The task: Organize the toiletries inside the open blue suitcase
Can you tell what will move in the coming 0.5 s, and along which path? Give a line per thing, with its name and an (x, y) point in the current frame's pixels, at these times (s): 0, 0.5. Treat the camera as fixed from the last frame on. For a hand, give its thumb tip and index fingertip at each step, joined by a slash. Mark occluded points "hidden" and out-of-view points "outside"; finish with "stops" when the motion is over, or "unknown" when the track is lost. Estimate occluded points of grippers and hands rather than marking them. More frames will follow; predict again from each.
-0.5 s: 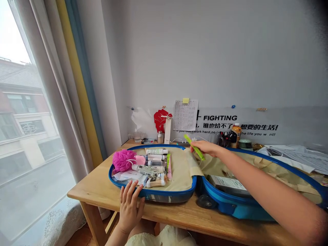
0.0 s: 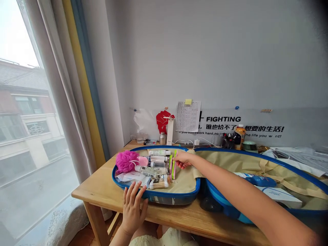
right hand: (170, 162)/(173, 164) (180, 153)/(183, 154)

